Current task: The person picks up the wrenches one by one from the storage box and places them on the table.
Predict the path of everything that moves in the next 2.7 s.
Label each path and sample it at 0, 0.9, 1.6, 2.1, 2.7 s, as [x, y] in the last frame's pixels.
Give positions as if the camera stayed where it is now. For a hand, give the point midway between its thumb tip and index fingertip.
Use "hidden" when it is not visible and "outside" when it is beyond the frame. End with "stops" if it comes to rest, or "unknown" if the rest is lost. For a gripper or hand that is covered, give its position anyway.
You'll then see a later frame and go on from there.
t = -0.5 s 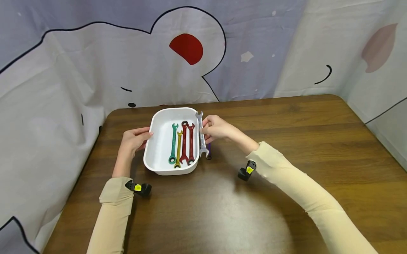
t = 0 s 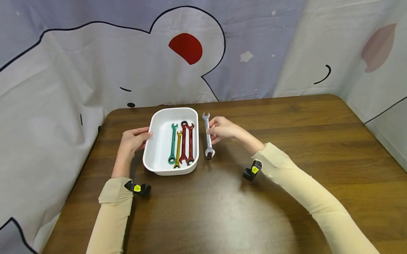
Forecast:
silver open-end wrench: [208, 135] [218, 137] [216, 140] stops
right hand: [205, 130] [215, 133] stops

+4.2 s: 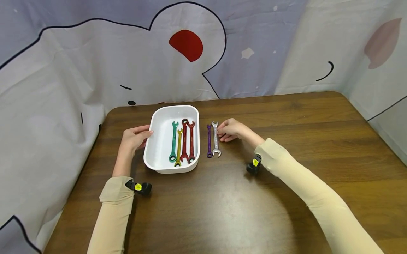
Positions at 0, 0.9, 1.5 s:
right hand: [215, 132] [212, 127] [201, 124]

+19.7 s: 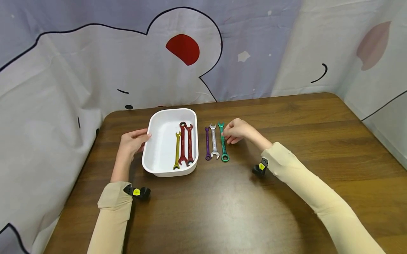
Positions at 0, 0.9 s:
right hand: [221, 135] [214, 128]

